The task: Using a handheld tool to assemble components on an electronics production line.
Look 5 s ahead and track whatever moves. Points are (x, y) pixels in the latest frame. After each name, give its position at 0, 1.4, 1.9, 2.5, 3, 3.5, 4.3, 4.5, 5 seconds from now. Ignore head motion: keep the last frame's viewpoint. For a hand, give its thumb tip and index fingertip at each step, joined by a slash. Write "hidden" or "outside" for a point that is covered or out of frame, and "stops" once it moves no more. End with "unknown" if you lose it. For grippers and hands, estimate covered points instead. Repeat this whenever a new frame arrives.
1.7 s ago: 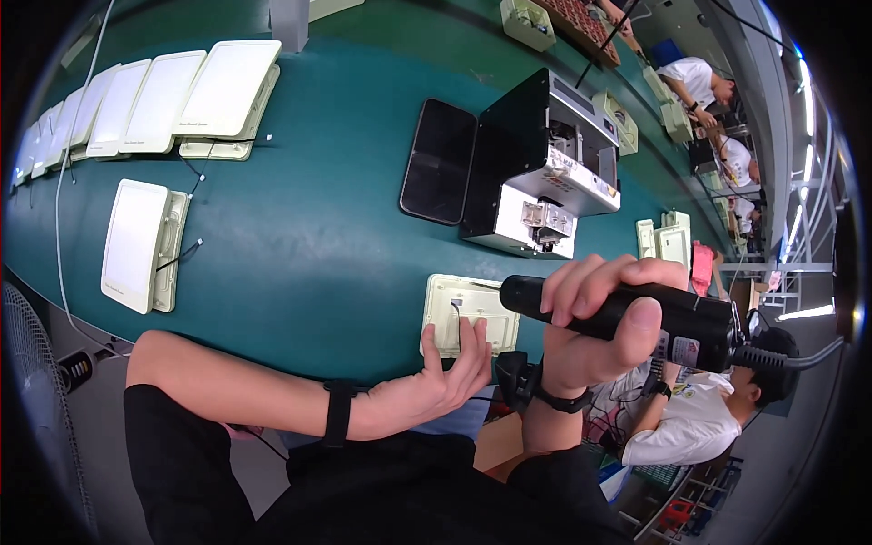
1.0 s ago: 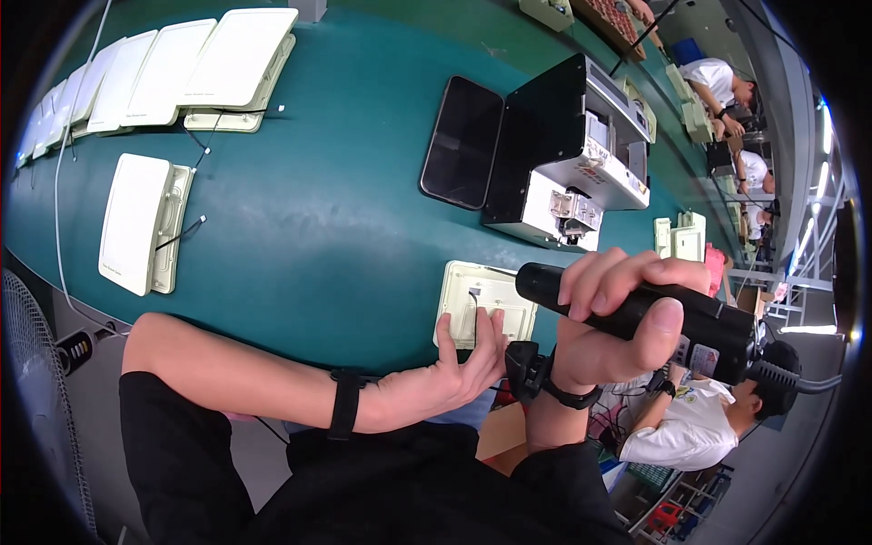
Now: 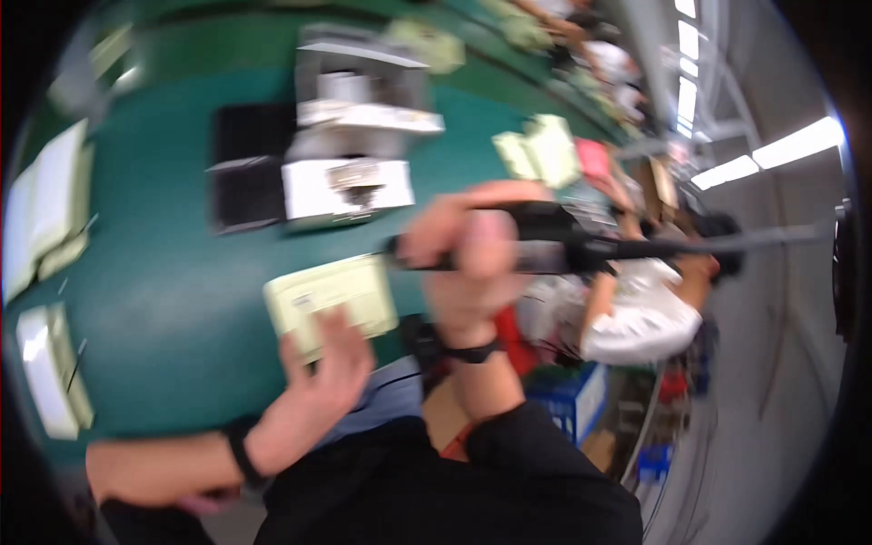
black electric screwdriver: (497, 245) (615, 261) (555, 316) (524, 299) (520, 293) (526, 337) (480, 252) (456, 253) (246, 452)
pale green lamp panel with wire: (331, 305) (319, 334) (318, 326) (335, 306) (336, 304) (329, 331) (304, 331) (303, 338) (294, 333)
left hand: (338, 370)/(342, 331) (329, 402)/(332, 367) (330, 393)/(330, 360) (345, 373)/(351, 338) (346, 370)/(353, 334) (337, 401)/(343, 364) (316, 407)/(317, 365) (313, 410)/(320, 369) (310, 410)/(300, 377)
right hand: (479, 216)/(483, 194) (728, 198)/(659, 131) (619, 285)/(583, 240) (538, 284)/(524, 251) (533, 278)/(521, 253) (535, 313)/(523, 285) (619, 152)/(564, 119) (534, 126)/(498, 113) (239, 472)/(243, 392)

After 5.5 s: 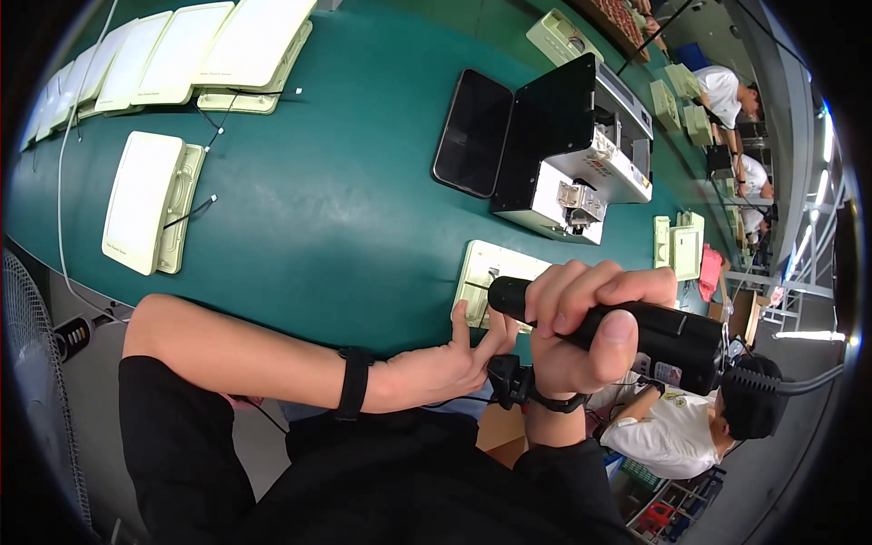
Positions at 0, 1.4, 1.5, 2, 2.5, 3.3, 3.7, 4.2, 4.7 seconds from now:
black electric screwdriver: (610, 327) (681, 343) (678, 338) (755, 326) (709, 321) (660, 388) (673, 498) (715, 472) (717, 483)
pale green lamp panel with wire: (499, 283) (511, 268) (510, 266) (522, 269) (516, 271) (520, 277) (482, 306) (211, 201) (182, 187)
left hand: (463, 358)/(446, 336) (507, 306)/(528, 265) (507, 302)/(529, 263) (516, 322)/(539, 279) (491, 320)/(514, 275) (498, 331)/(546, 299) (472, 433)/(518, 399) (283, 401)/(226, 349) (659, 397)/(682, 376)
right hand: (622, 317)/(612, 282) (694, 336)/(687, 318) (691, 331)/(683, 314) (788, 315)/(780, 295) (754, 313)/(739, 292) (672, 379)/(661, 356) (706, 505)/(703, 477) (730, 474)/(721, 448) (709, 501)/(711, 489)

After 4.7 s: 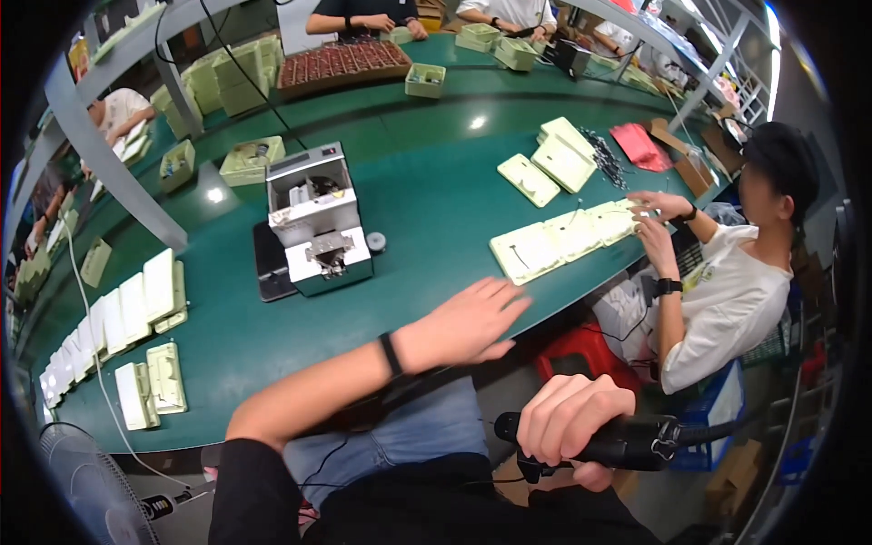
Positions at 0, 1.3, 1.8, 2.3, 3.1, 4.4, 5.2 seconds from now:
black electric screwdriver: (589, 437) (210, 299) (217, 301) (215, 275) (261, 272) (247, 286) (268, 286)
pale green lamp panel with wire: (526, 253) (376, 350) (379, 351) (380, 350) (377, 351) (361, 339) (359, 340)
left hand: (512, 341)/(530, 298) (305, 379)/(301, 357) (306, 379)/(301, 356) (302, 378)/(297, 358) (310, 371)/(304, 351) (289, 377)/(292, 345) (295, 372)/(300, 340)
right hand: (577, 479)/(572, 453) (198, 295)/(216, 275) (209, 294)/(222, 285) (196, 260)/(208, 246) (254, 257)/(262, 251) (236, 264)/(240, 257) (263, 270)/(270, 260)

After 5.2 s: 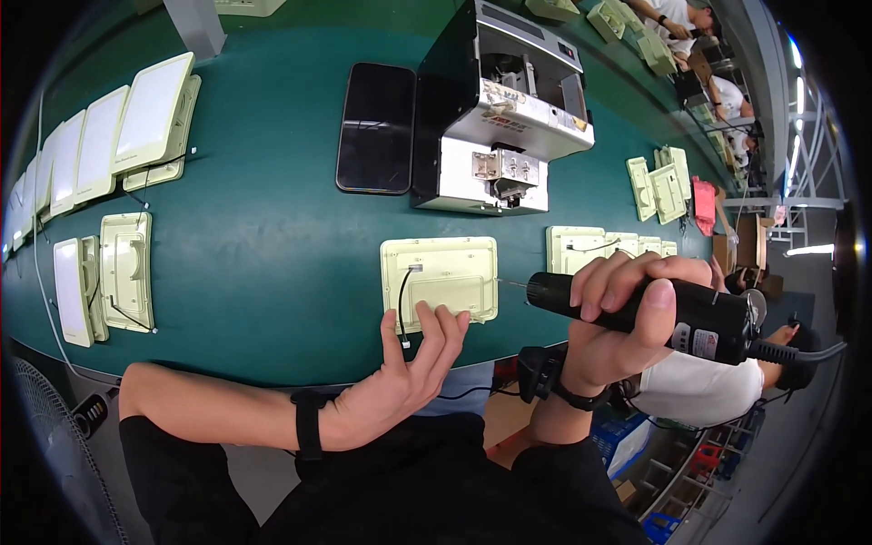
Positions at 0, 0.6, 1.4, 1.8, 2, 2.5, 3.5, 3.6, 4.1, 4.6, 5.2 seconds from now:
black electric screwdriver: (640, 309) (637, 311) (781, 271) (729, 268) (682, 255) (415, 424) (681, 352) (683, 252) (616, 423) (602, 374) (706, 262)
pale green lamp panel with wire: (439, 282) (458, 287) (497, 321) (425, 318) (408, 319) (382, 319) (395, 316) (398, 320) (420, 308) (439, 289) (385, 366)
left hand: (421, 355)/(456, 311) (425, 354)/(462, 311) (447, 381)/(478, 336) (431, 389)/(453, 349) (424, 391)/(444, 351) (411, 392)/(428, 357) (416, 382)/(429, 352) (418, 383)/(427, 354) (426, 367)/(412, 357) (436, 358)/(424, 348) (392, 344)/(413, 297)
right hand: (667, 287)/(662, 263) (654, 288)/(644, 279) (835, 308)/(825, 282) (812, 258)/(796, 221) (760, 205)/(736, 167) (428, 473)/(477, 355) (770, 349)/(745, 293) (778, 198)/(742, 184) (655, 430)/(658, 393) (624, 368)/(624, 344) (778, 223)/(749, 200)

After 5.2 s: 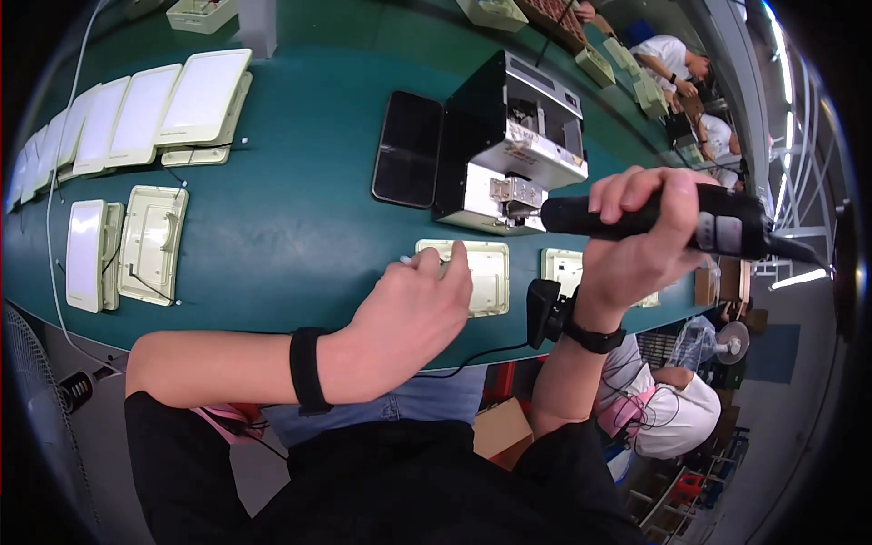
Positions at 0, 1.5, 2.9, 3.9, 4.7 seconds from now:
black electric screwdriver: (654, 218) (645, 528) (631, 491) (703, 462) (669, 213)
pale green lamp panel with wire: (463, 277) (484, 343) (148, 247) (106, 234) (106, 234)
pale green lamp panel with wire: (564, 271) (564, 271) (564, 271) (564, 271) (460, 307)
left hand: (428, 306)/(449, 268) (439, 418)/(445, 371) (158, 354)/(85, 301) (589, 372)/(624, 332) (451, 354)/(478, 319)
right hand: (694, 191)/(678, 183) (668, 529)/(667, 497) (660, 487)/(654, 463) (696, 485)/(703, 462) (692, 177)/(683, 168)

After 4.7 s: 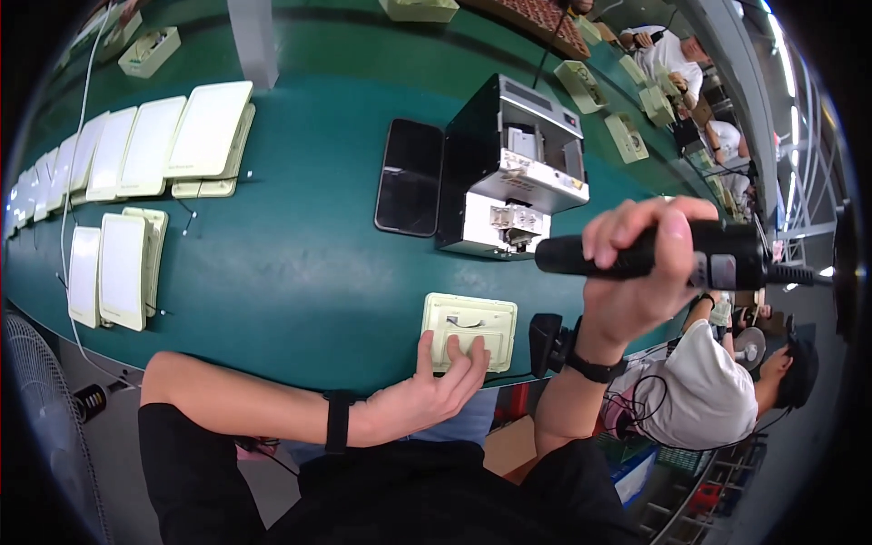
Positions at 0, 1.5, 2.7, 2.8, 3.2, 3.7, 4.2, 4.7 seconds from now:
black electric screwdriver: (651, 256) (616, 282) (624, 296) (652, 286) (638, 283) (628, 320) (633, 320) (684, 286)
pale green lamp panel with wire: (469, 332) (457, 325) (457, 313) (456, 313) (459, 314) (463, 309) stops
left hand: (452, 385)/(476, 352) (437, 382)/(456, 348) (439, 377)/(465, 339) (439, 375)/(465, 338) (438, 372)/(466, 337) (458, 365)/(476, 333) (460, 378)/(477, 341) (450, 384)/(470, 343)
right hand: (675, 218)/(668, 206) (647, 246)/(639, 236) (642, 261)/(638, 251) (684, 252)/(682, 238) (661, 254)/(655, 242) (632, 303)/(635, 292) (632, 301)/(630, 299) (713, 253)/(708, 240)

